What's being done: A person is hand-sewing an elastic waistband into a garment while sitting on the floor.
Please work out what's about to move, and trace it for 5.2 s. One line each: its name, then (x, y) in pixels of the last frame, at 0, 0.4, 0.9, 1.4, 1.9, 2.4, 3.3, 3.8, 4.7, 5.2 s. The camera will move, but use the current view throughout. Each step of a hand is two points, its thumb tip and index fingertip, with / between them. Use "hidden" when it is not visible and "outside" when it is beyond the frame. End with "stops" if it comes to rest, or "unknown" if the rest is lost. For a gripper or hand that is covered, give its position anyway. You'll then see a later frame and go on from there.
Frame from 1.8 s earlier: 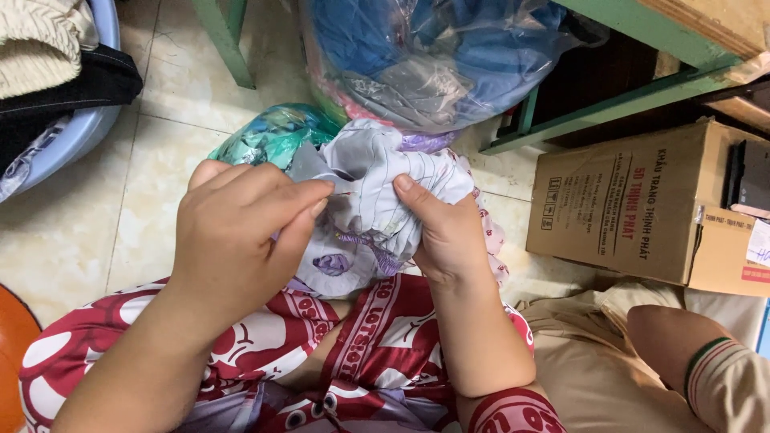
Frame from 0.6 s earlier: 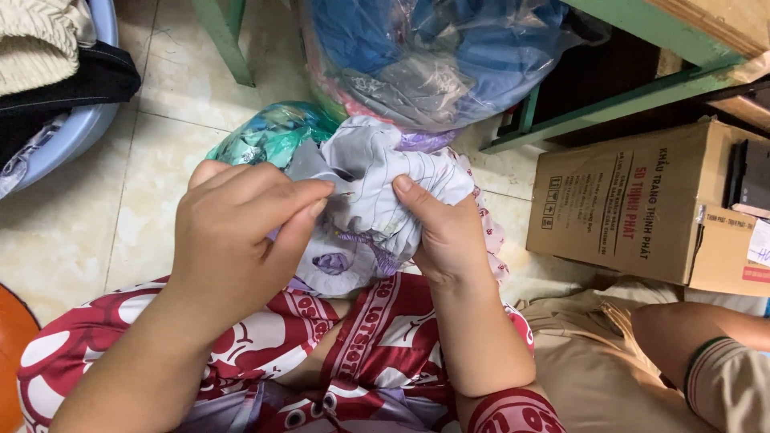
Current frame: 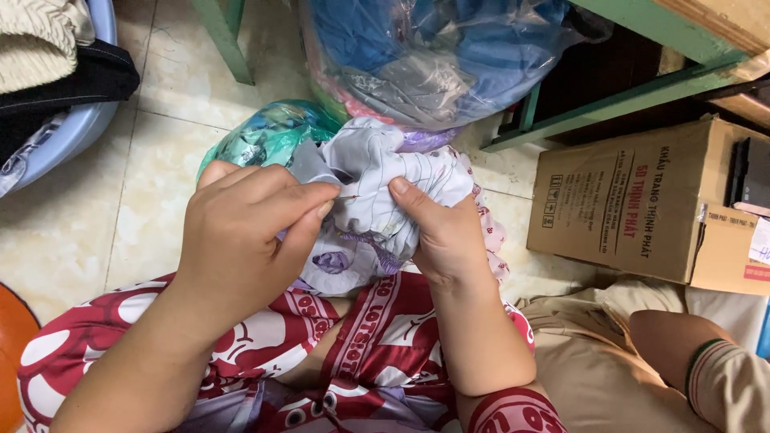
left hand: (320, 205)/(333, 193) (327, 222)/(342, 214) (317, 203)/(329, 194) (324, 221)/(339, 209) (317, 208)/(330, 196) (324, 228)/(340, 213) (316, 208)/(330, 196) (311, 206)/(325, 194) (321, 219)/(337, 206) (333, 218)/(347, 203)
right hand: (397, 191)/(398, 156) (398, 188)/(398, 155) (399, 191)/(399, 159) (398, 189)/(400, 156) (397, 194)/(398, 161) (396, 194)/(397, 159) (398, 196)/(396, 166) (400, 194)/(398, 164) (393, 197)/(391, 174) (368, 217)/(370, 176)

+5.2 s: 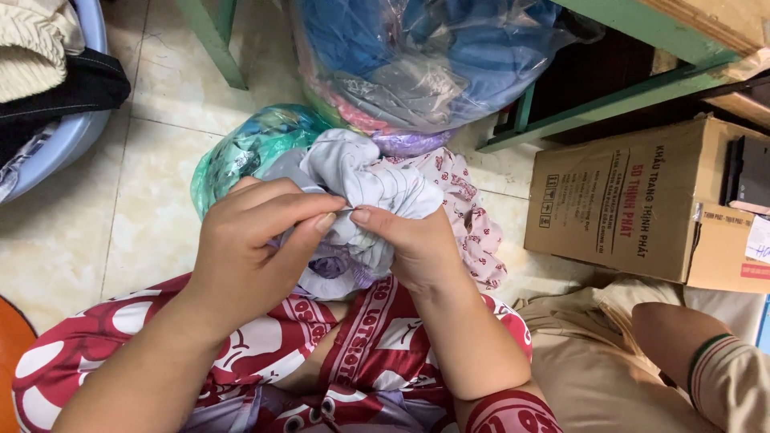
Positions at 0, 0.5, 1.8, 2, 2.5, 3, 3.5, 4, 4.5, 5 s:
pale lavender printed garment: (367, 197) (370, 197) (360, 213) (347, 204) (347, 205) (354, 206) stops
white-handled seam ripper: (342, 210) (347, 215) (291, 183) (285, 198) (276, 181) (329, 217) (328, 212) stops
left hand: (325, 224)/(339, 208) (332, 224)/(345, 212) (317, 189)/(321, 195) (312, 182)/(311, 189) (305, 174)/(303, 183) (318, 227)/(327, 201) (315, 218)/(323, 199) (320, 241)/(335, 224) (315, 215)/(322, 195) (316, 215)/(323, 195)
right hand: (362, 221)/(363, 180) (371, 219)/(371, 177) (353, 233)/(349, 191) (353, 236)/(351, 182) (329, 239)/(338, 177) (373, 218)/(373, 188) stops

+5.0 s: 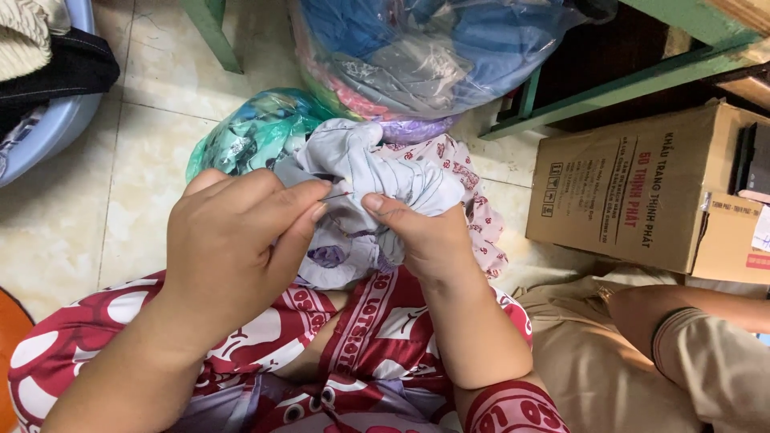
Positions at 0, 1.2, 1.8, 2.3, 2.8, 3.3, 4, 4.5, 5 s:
left hand: (318, 206)/(325, 185) (314, 206)/(323, 189) (314, 208)/(325, 191) (319, 206)/(328, 188) (311, 203)/(320, 186) (322, 235)/(338, 215) (308, 201)/(319, 185) stops

